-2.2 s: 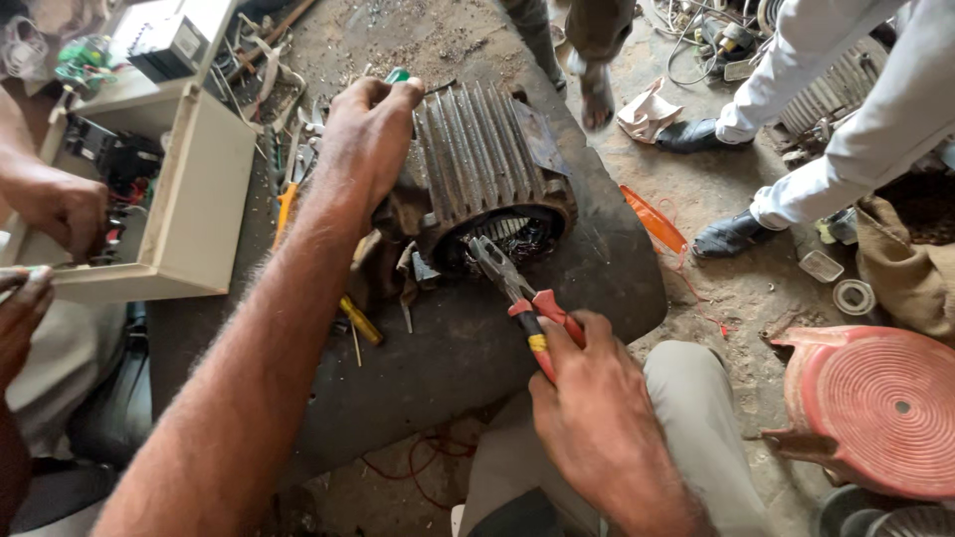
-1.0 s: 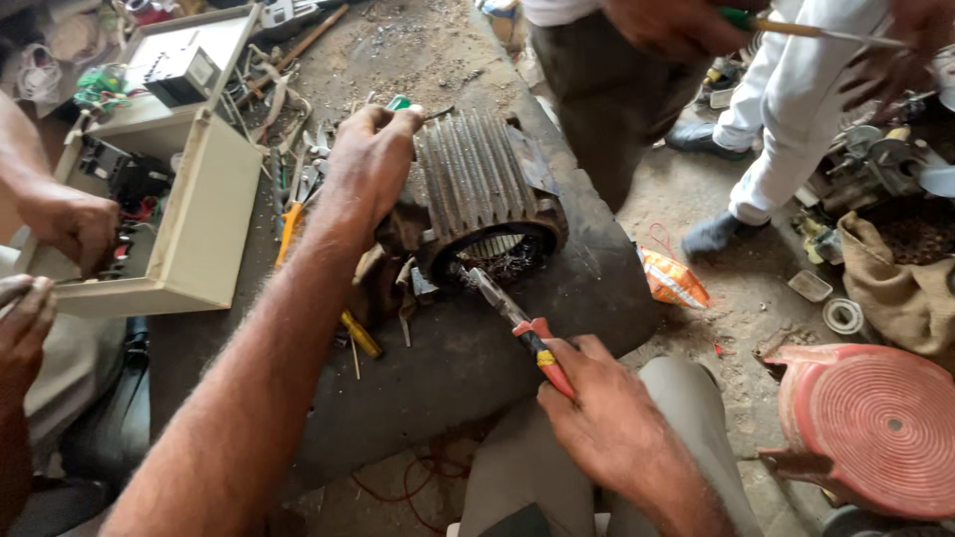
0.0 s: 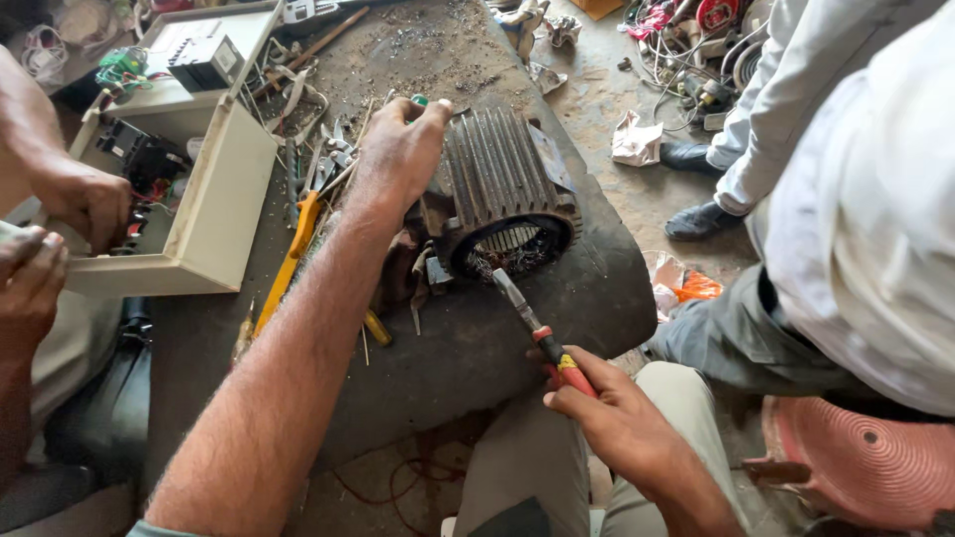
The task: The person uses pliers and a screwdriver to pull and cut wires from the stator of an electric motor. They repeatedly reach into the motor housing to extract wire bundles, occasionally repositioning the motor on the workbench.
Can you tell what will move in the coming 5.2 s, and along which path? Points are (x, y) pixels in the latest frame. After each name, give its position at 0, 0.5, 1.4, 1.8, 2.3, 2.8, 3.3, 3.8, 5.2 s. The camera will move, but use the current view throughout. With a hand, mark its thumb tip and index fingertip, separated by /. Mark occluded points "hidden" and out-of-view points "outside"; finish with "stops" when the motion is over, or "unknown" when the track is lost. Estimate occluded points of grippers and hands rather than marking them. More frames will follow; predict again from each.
red-handled pliers: (542, 336) (542, 315) (522, 340) (524, 300) (534, 313) (517, 272) (514, 296) (517, 293) (525, 267)
left hand: (439, 104)/(430, 124) (444, 107)/(435, 128) (450, 119)/(443, 136) (460, 119)/(442, 132) (462, 110)/(447, 121) (469, 115)/(450, 125) (455, 123)/(451, 104) (436, 125)/(415, 108) (429, 120)/(411, 106)
right hand: (550, 395)/(536, 360) (567, 368)/(567, 362) (533, 379)/(518, 334) (531, 332)/(513, 315) (537, 373)/(544, 321) (525, 319)/(540, 297) (495, 329)/(501, 312) (518, 322)/(505, 310) (540, 334)/(552, 311)

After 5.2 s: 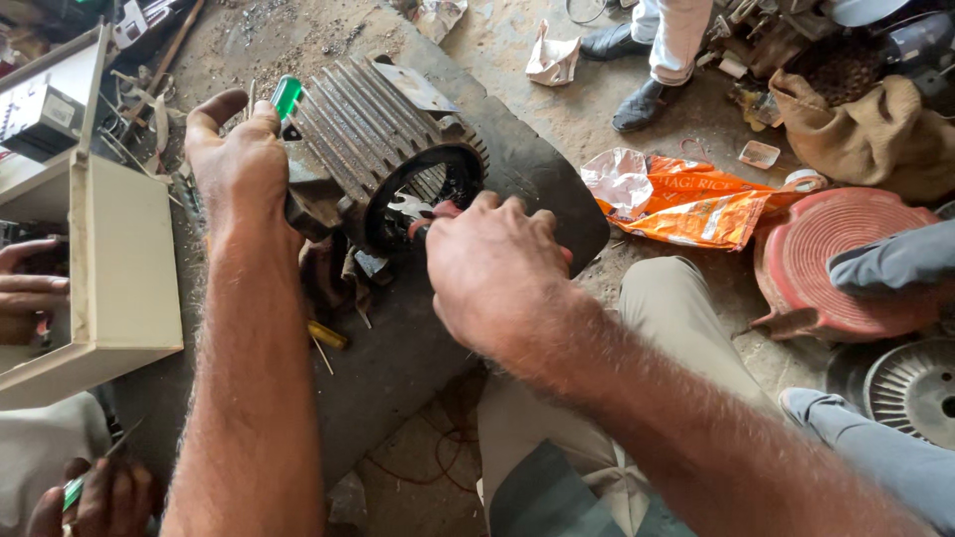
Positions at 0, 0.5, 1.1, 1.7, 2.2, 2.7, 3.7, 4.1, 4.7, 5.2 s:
red-handled pliers: (427, 222) (432, 225) (437, 256) (431, 238) (426, 224) (448, 231) (449, 229) (420, 221) (437, 224) (433, 223)
left hand: (263, 100)/(241, 91) (262, 108)/(245, 94) (281, 119)/(234, 100) (269, 144)/(225, 128) (273, 147)/(245, 124) (281, 149)/(205, 122) (280, 155)/(218, 128) (268, 155)/(220, 129) (271, 145)/(229, 117) (274, 151)/(234, 129)
right hand: (467, 287)/(475, 257) (462, 276)/(466, 247) (443, 274)/(425, 266) (434, 248)/(433, 230) (453, 252)/(461, 234) (470, 263)/(459, 264) (465, 247)/(441, 252) (424, 259)/(435, 269) (473, 282)/(470, 274) (475, 281)/(483, 265)

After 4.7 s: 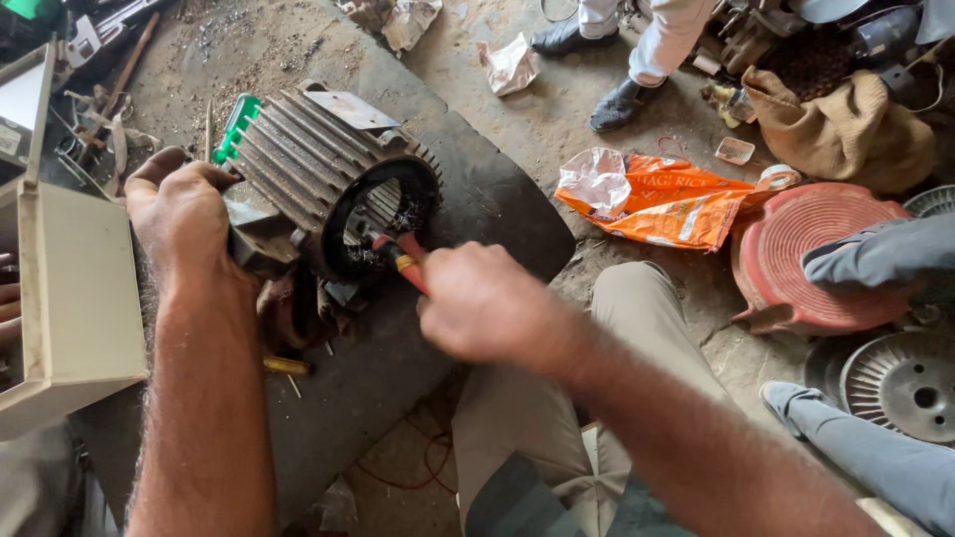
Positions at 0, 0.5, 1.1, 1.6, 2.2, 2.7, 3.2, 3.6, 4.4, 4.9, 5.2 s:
red-handled pliers: (395, 251) (393, 249) (406, 256) (391, 255) (426, 253) (616, 313) (587, 328) (536, 353) (485, 375) (430, 325) (424, 349)
ribbed metal motor housing: (331, 182) (335, 189) (340, 187) (331, 191) (339, 192) (317, 201) (319, 199) (336, 188) (321, 202) (323, 194) (330, 190)
brown cloth rag: (294, 313) (294, 313) (294, 313) (294, 313) (294, 313) (294, 313) (267, 312) (263, 323) stops
left hand: (219, 174)/(173, 146) (223, 180)/(181, 157) (226, 183)/(176, 158) (225, 185)/(174, 160) (226, 190)/(172, 164) (159, 210)/(182, 202) (223, 283)/(196, 276) (276, 132)/(208, 114) (225, 97)/(176, 68) (229, 110)/(193, 105) (233, 110)/(196, 109)
right hand: (434, 311)/(433, 300) (438, 308)/(448, 290) (425, 277)/(397, 281) (431, 299)/(439, 289) (450, 287)/(426, 279) (640, 378)/(611, 342) (600, 390)/(574, 352) (547, 422)/(531, 382) (504, 457)/(476, 412) (467, 395)/(434, 369) (474, 406)/(422, 386)

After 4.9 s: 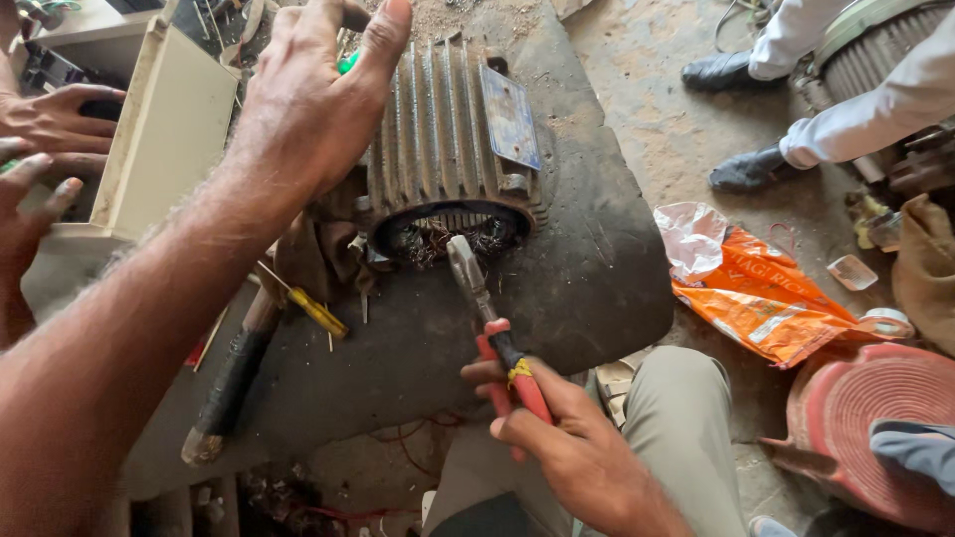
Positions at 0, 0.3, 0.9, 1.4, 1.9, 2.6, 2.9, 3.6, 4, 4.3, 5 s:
red-handled pliers: (494, 333) (475, 350) (495, 364) (499, 333) (463, 337) (507, 380) (521, 357) (486, 337) (636, 382) (761, 418) (714, 464)
ribbed metal motor housing: (445, 149) (455, 148) (456, 147) (454, 145) (455, 151) (451, 147) (435, 150) (433, 147) (394, 172) (394, 172) (434, 218)
left hand: (393, 20)/outside (398, 22)/(352, 1) (397, 21)/(343, 11) (390, 21)/(351, 20) (388, 28)/(348, 37) (388, 0)/outside (361, 4)/(330, 10) outside (261, 48)/(306, 18) (308, 204)/(310, 85) (507, 154)/(378, 100)
right hand: (505, 426)/(478, 378) (506, 438)/(456, 386) (531, 455)/(481, 411) (498, 421)/(480, 370) (457, 405)/(453, 389) (511, 470)/(496, 445) (525, 446)/(505, 398) (495, 431)/(501, 361) (619, 462)/(640, 380) (724, 481)/(770, 403) outside/(675, 465)

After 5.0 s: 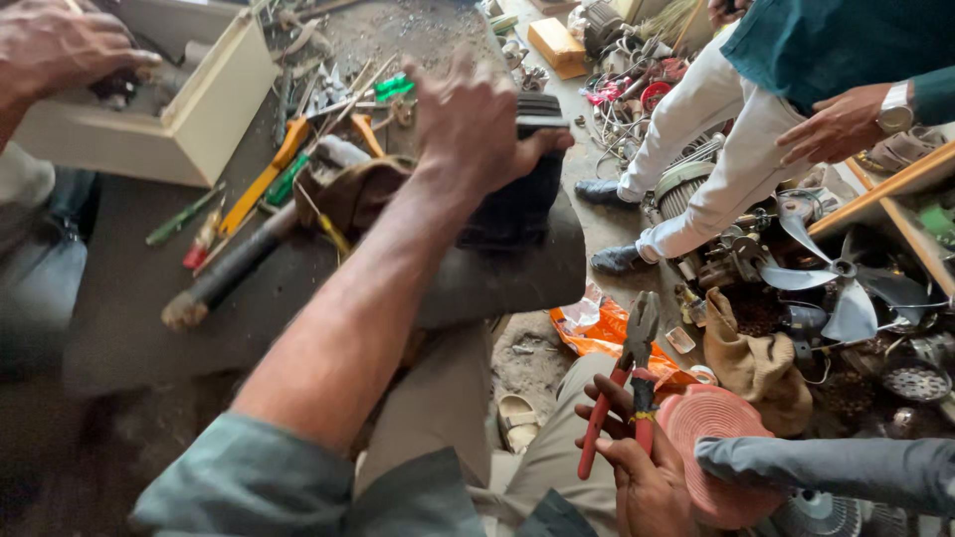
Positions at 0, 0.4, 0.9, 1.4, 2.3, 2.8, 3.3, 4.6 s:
red-handled pliers: (630, 380) (649, 416) (614, 438) (669, 370) (542, 49) (538, 51) (531, 53) (531, 69)
ribbed metal motor housing: (510, 172) (478, 158) (537, 182) (555, 153) (531, 151) (532, 153) (523, 153) (522, 161)
left hand: (572, 142)/(495, 100) (595, 120)/(544, 111) (619, 130)/(559, 110) (564, 212)/(552, 197) (542, 227)/(542, 226) (555, 236)/(547, 227) (523, 261)/(523, 247) (538, 240)/(538, 215)
right hand: (609, 447)/(604, 390) (641, 486)/(631, 426) (607, 517)/(605, 449) (646, 435)/(657, 404) (540, 108)/(549, 54) (540, 105)/(548, 54) (534, 108)/(538, 57) (531, 114)/(540, 66)

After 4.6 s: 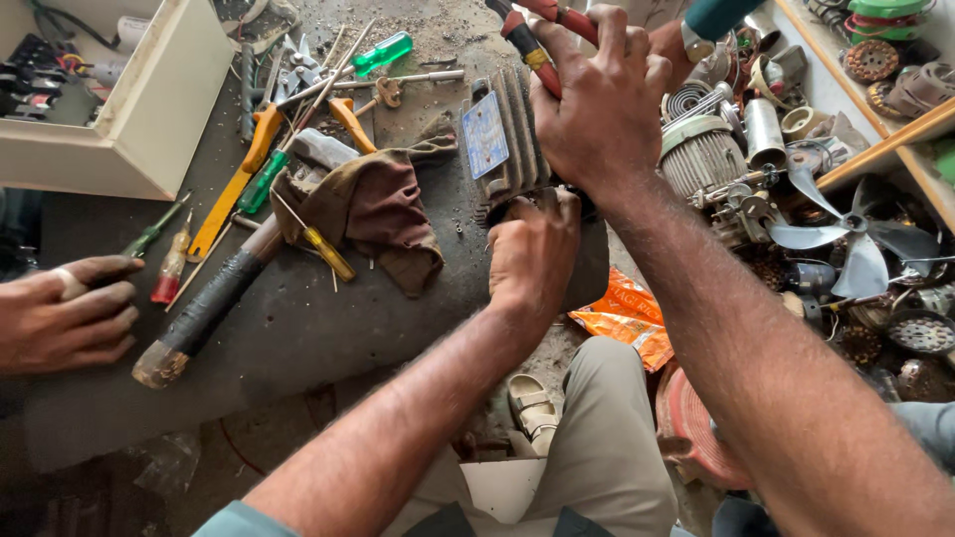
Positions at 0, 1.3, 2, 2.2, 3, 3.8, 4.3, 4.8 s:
red-handled pliers: (533, 24) (528, 21) (529, 8) (533, 7) (719, 235) (606, 246) (629, 205) (633, 207)
ribbed metal motor housing: (525, 146) (522, 146) (519, 143) (525, 145) (576, 144) (571, 118) (571, 110) (587, 103)
left hand: (544, 236)/(543, 206) (526, 255)/(516, 262) (522, 270)/(507, 237) (553, 252)/(530, 222) (531, 160)/(497, 162) (600, 3)/(555, 17) (614, 4)/(558, 14) outside/(575, 44)
right hand: (533, 84)/(543, 19) (533, 83)/(542, 21) (534, 74)/(547, 13) (533, 75)/(550, 13) (668, 268)/(695, 243) (619, 294)/(601, 264) (638, 245)/(622, 247) (654, 256)/(664, 259)

